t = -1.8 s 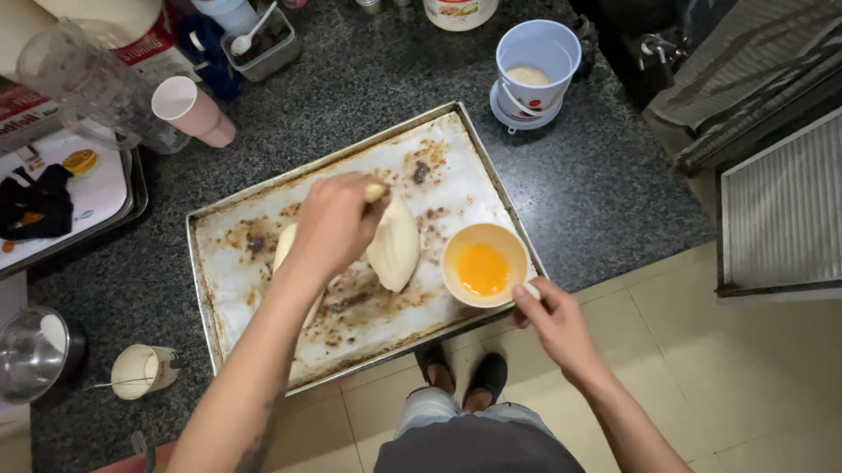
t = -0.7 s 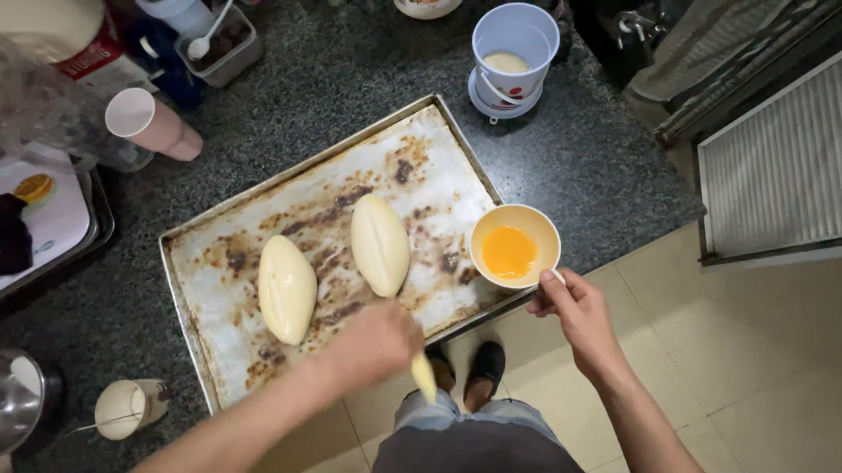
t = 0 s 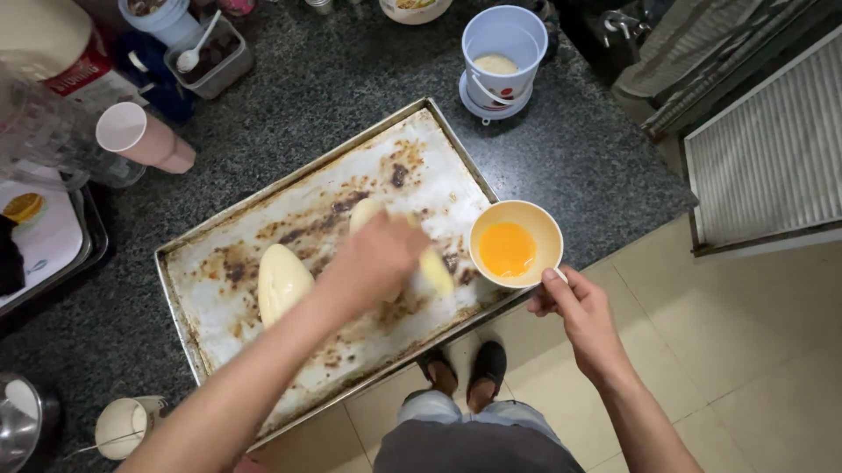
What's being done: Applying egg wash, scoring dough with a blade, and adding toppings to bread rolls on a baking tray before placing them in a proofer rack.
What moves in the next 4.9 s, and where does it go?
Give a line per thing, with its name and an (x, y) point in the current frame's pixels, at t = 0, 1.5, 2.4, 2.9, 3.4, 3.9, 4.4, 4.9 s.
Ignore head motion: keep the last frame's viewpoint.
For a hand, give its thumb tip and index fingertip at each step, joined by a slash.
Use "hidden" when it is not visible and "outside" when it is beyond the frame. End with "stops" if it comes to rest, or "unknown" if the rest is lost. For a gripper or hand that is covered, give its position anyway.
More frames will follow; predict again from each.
cream cup of egg wash: (516, 244) (528, 246) (472, 253) (436, 265) (455, 251) (508, 224) (516, 225) (527, 226)
yellow and green pastry brush: (424, 259) (422, 335) (369, 235) (400, 227) (313, 219) (393, 265) (402, 232) (369, 204)
left hand: (402, 254)/(410, 249) (419, 338)/(421, 330) (395, 239)/(405, 244) (412, 233)/(400, 244) (336, 210)/(347, 209) (398, 264)/(395, 265) (404, 235)/(408, 230) (388, 201)/(388, 193)
right hand: (547, 271)/(540, 292) (562, 276)/(546, 294) (506, 274)/(506, 295) (460, 286)/(467, 313) (490, 272)/(492, 294) (541, 249)/(535, 270) (549, 247)/(543, 269) (558, 248)/(555, 270)

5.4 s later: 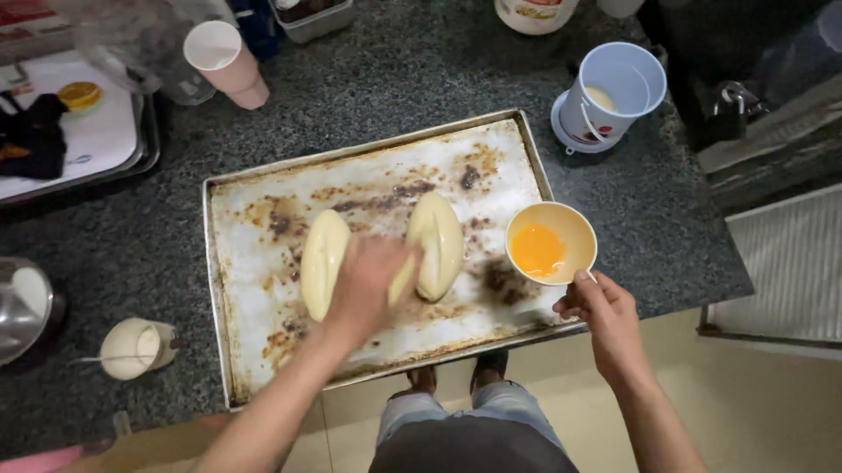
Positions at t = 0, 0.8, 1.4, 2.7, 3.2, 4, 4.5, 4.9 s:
cream cup of egg wash: (551, 243) (550, 239) (556, 240) (552, 246) (545, 246) (403, 401) stops
yellow and green pastry brush: (407, 267) (424, 240) (406, 256) (563, 248) (561, 257) hidden hidden hidden
steel bowl of sugar: (22, 310) (22, 310) (22, 310) (22, 310) (22, 310) (22, 310) outside outside
left hand: (418, 268)/(420, 256) (430, 232)/(431, 227) (406, 256)/(410, 245) (546, 256)/(567, 238) (541, 276)/(567, 255) outside outside outside
right hand: (582, 271)/(572, 291) (580, 264)/(571, 282) (586, 264)/(578, 281) (566, 260)/(560, 275) (567, 268)/(567, 277) (294, 277)/(299, 271) (205, 317)/(211, 309) (199, 322)/(210, 310)

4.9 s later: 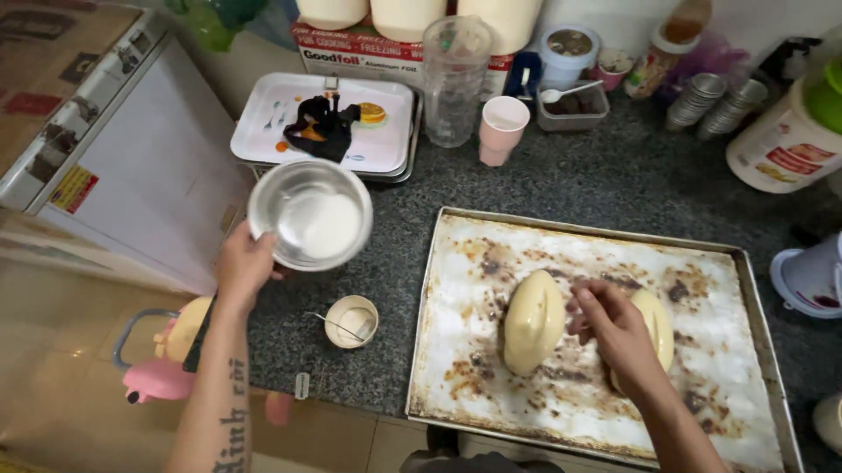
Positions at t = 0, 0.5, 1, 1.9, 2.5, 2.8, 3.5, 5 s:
steel bowl of sugar: (311, 215) (536, 295) (582, 314) (659, 320) (655, 326) (658, 329) (649, 323) (646, 321)
left hand: (270, 239)/(270, 222) (511, 251)/(511, 250) (585, 348)/(578, 340) (545, 266)/(549, 261) (544, 243)/(551, 239) (542, 226)/(548, 222) (549, 254)/(555, 248) (519, 267)/(529, 258)
right hand: (586, 295)/(573, 289) (595, 284)/(595, 264) (646, 305)/(638, 284) (739, 326)/(731, 315) (736, 335)/(727, 324) (738, 339)/(729, 327) (734, 324)/(717, 311) (730, 325)/(717, 310)

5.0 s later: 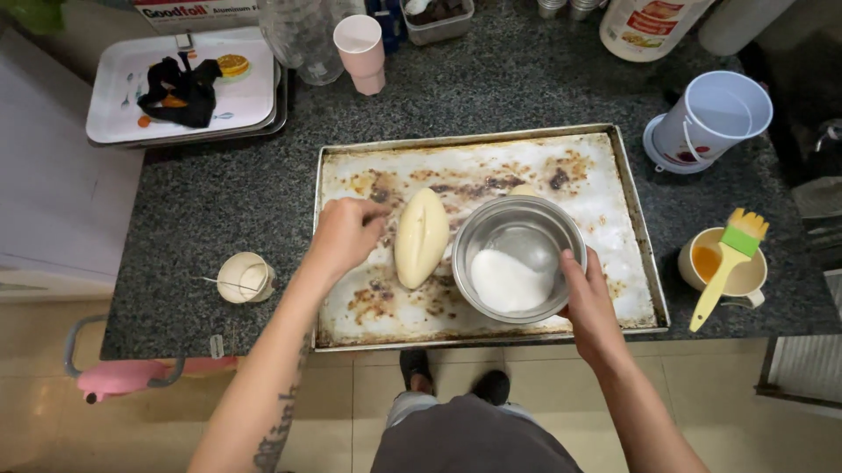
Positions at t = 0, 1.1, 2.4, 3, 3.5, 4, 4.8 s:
steel bowl of sugar: (518, 259) (534, 278) (562, 165) (547, 225) (535, 278) (552, 268) (578, 287)
left hand: (378, 224)/(390, 213) (401, 199)/(414, 197) (571, 178)/(572, 165) (538, 263)/(535, 247) (539, 306)/(546, 298) (416, 252)/(422, 245) (421, 216)/(429, 218)
right hand: (570, 251)/(571, 238) (585, 277)/(596, 268) (627, 153)/(623, 144) (595, 201)/(606, 191) (583, 266)/(582, 248) (605, 261)/(608, 246) (630, 292)/(642, 276)

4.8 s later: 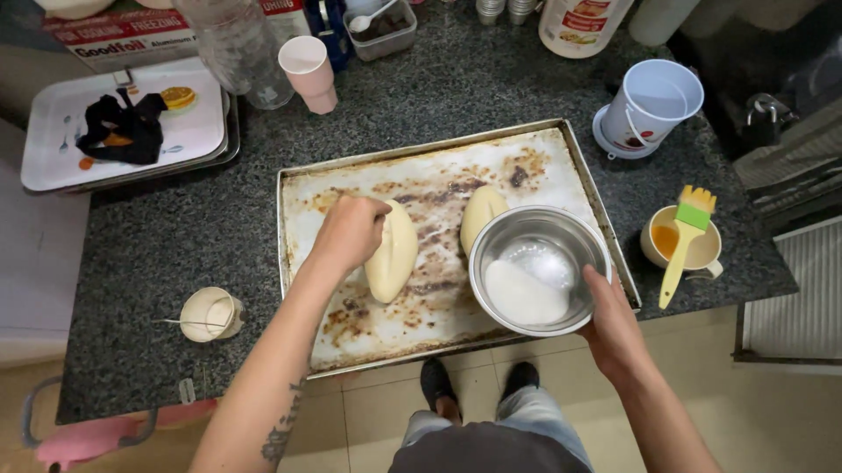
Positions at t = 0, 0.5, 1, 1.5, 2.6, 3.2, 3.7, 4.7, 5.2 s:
steel bowl of sugar: (539, 271) (509, 273) (515, 290) (541, 260) (556, 254) (551, 244) (509, 257) (555, 241) (565, 242)
left hand: (379, 220)/(388, 221) (492, 305)/(497, 282) (525, 328)/(531, 319) (425, 252)/(434, 244) (421, 189)/(431, 182) (422, 201)/(432, 197) (515, 297)/(504, 277) (427, 213)/(433, 205) (423, 189)/(433, 185)
right hand: (587, 268)/(599, 252) (558, 255)/(562, 237) (565, 273)/(564, 256) (590, 254)/(599, 239) (604, 244)/(612, 232) (596, 231)/(602, 220) (555, 240)/(556, 230) (604, 231)/(610, 221) (615, 228)/(624, 221)

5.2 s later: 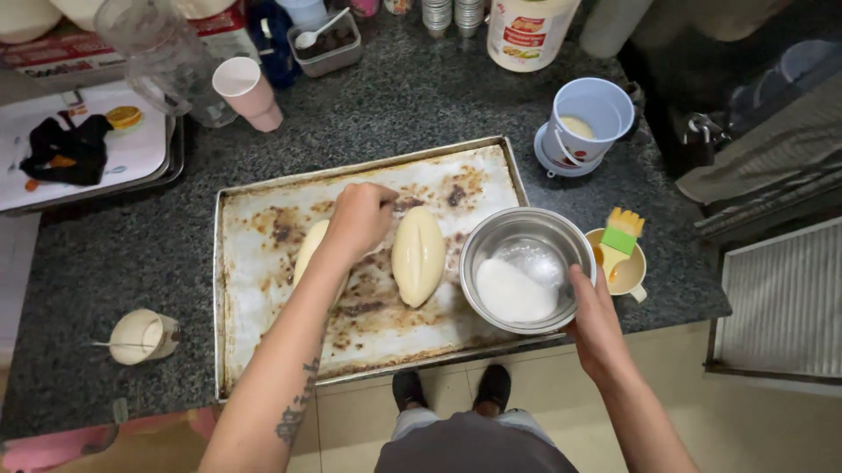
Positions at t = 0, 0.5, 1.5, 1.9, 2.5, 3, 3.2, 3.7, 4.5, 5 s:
steel bowl of sugar: (528, 271) (526, 267) (484, 293) (499, 264) (509, 257) (511, 263) (513, 262) (508, 264) (480, 266) (343, 318)
left hand: (386, 208)/(398, 202) (397, 211)/(410, 204) (506, 323)/(506, 323) (402, 256)/(412, 244) (382, 244)/(390, 240) (381, 210)/(395, 203) (379, 212)/(395, 204) (369, 211)/(387, 205) (364, 276)/(385, 245) (272, 334)/(292, 320)
right hand: (577, 260)/(591, 248) (574, 258)/(581, 244) (528, 276)/(527, 259) (548, 246)/(551, 234) (554, 243)/(562, 231) (556, 250)/(562, 238) (559, 251)/(564, 238) (556, 252)/(560, 238) (529, 250)/(537, 236) (383, 294)/(388, 275)

